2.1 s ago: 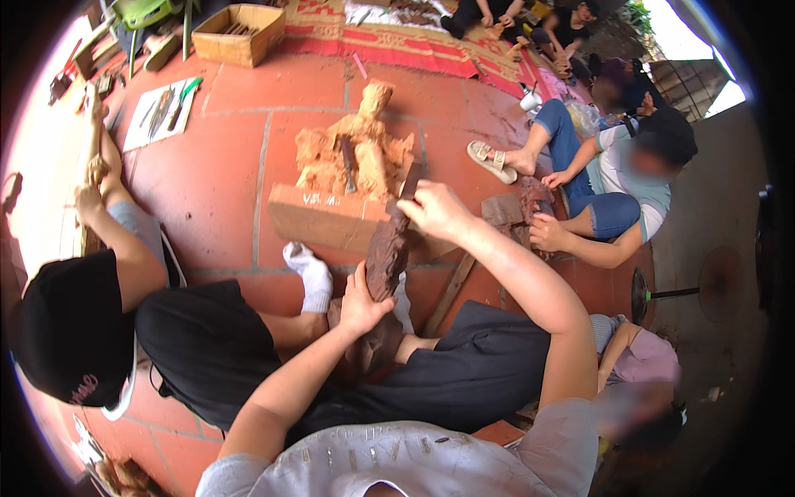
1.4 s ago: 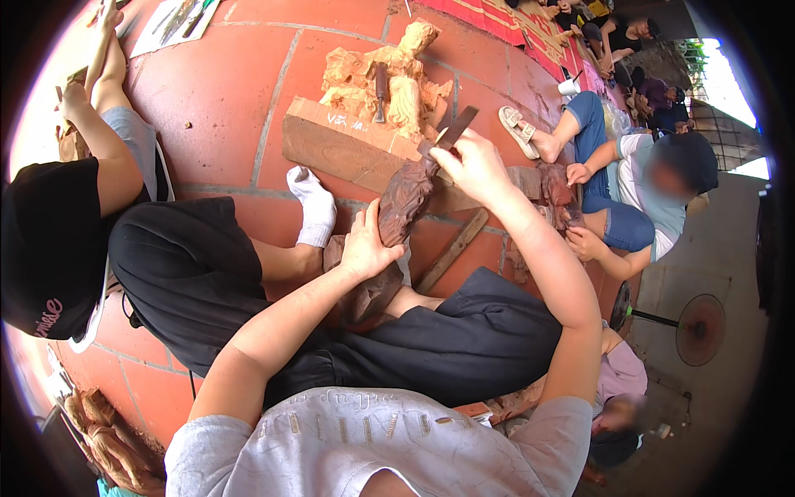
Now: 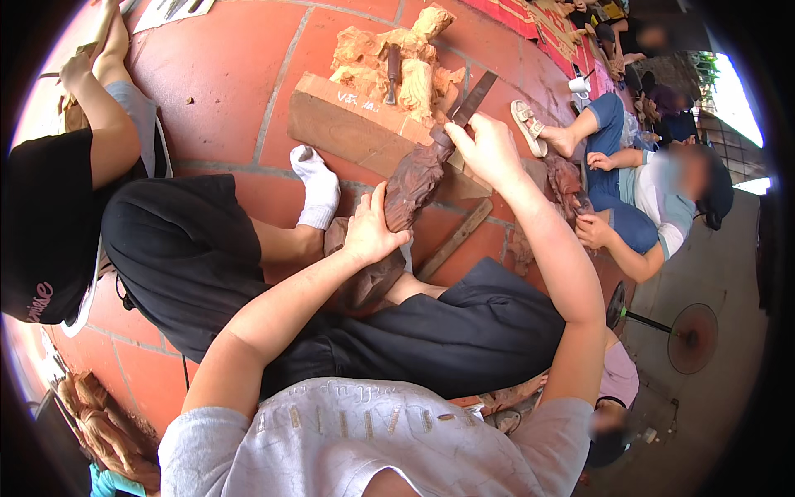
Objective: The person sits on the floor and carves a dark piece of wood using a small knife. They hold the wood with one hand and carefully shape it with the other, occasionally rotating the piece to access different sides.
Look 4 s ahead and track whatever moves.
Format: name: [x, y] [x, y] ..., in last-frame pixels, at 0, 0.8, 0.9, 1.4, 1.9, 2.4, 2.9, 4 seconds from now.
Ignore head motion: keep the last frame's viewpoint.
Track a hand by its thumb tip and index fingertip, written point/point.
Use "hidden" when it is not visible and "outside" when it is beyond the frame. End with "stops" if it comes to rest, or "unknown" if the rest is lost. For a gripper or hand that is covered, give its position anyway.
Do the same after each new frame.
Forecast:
flat metal carving knife: [470, 104] [480, 101] [464, 110] [459, 104] [447, 120] [492, 153] [482, 147] [478, 135]
right hand: [449, 128]/[466, 135] [451, 128]/[462, 131] [448, 131]/[464, 134] [441, 128]/[456, 135] [439, 137]/[446, 135] [460, 140]/[468, 138] [454, 146]/[461, 145] [453, 149]/[459, 146]

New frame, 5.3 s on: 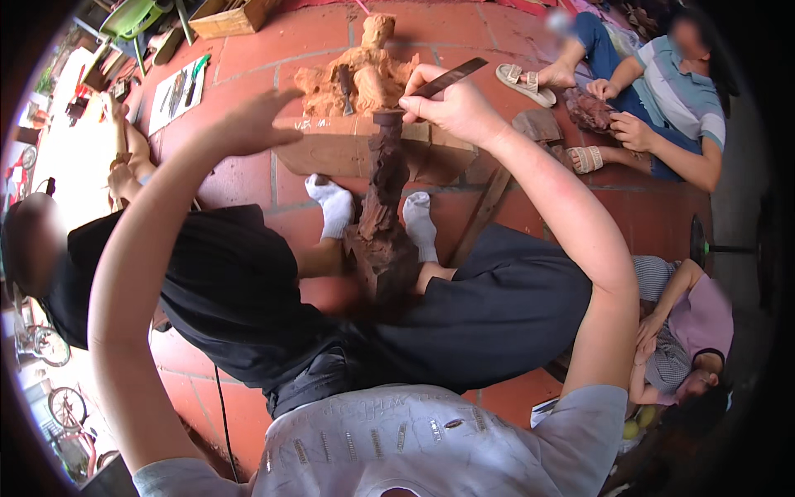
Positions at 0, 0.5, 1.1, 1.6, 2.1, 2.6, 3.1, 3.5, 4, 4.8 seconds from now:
dark wooden figurine: [384, 211] [384, 211] [385, 192] [382, 195] [377, 190] stops
flat metal carving knife: [445, 81] [375, 117] [406, 110] [408, 111] [409, 112] [400, 130] [396, 121] [402, 116] [394, 137] [412, 117]
left hand: [291, 135]/[299, 93] [325, 133]/[337, 97] [384, 168]/[392, 125] [385, 173]/[376, 117] [389, 167]/[386, 123] stops
right hand: [403, 102]/[410, 100] [368, 128]/[370, 123] [390, 127]/[399, 122] [377, 138]/[382, 131] [386, 128]/[396, 126] [383, 138]/[388, 135] [386, 129]/[393, 127] [383, 124]/[388, 124] [377, 136]/[382, 132] [386, 129]/[387, 126]

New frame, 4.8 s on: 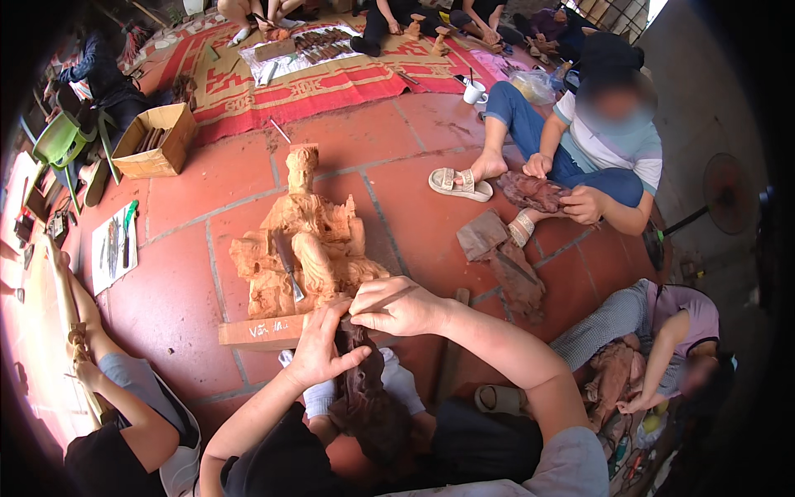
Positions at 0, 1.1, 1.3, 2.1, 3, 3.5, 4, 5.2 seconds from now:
flat metal carving knife: [383, 302] [388, 304] [385, 318] [400, 301] [395, 288] [389, 303] [398, 283] [401, 319]

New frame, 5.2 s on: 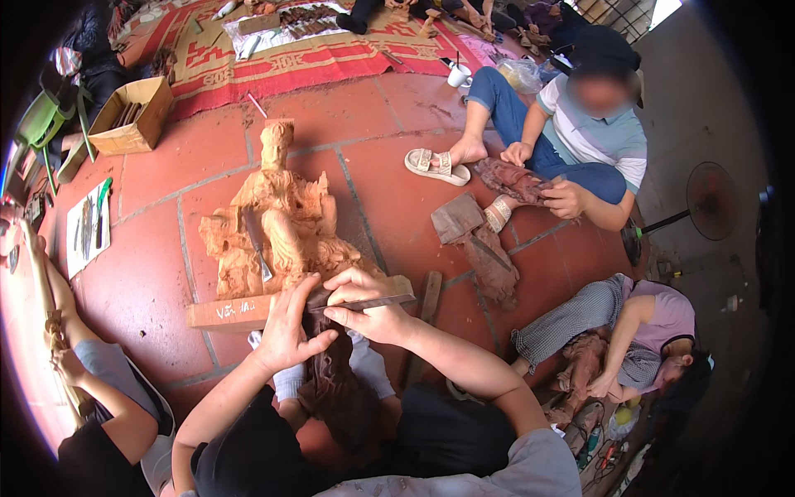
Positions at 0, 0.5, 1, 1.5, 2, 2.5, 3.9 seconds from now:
flat metal carving knife: [370, 303] [377, 292] [373, 305] [374, 293] [368, 295] [351, 299] [357, 306]

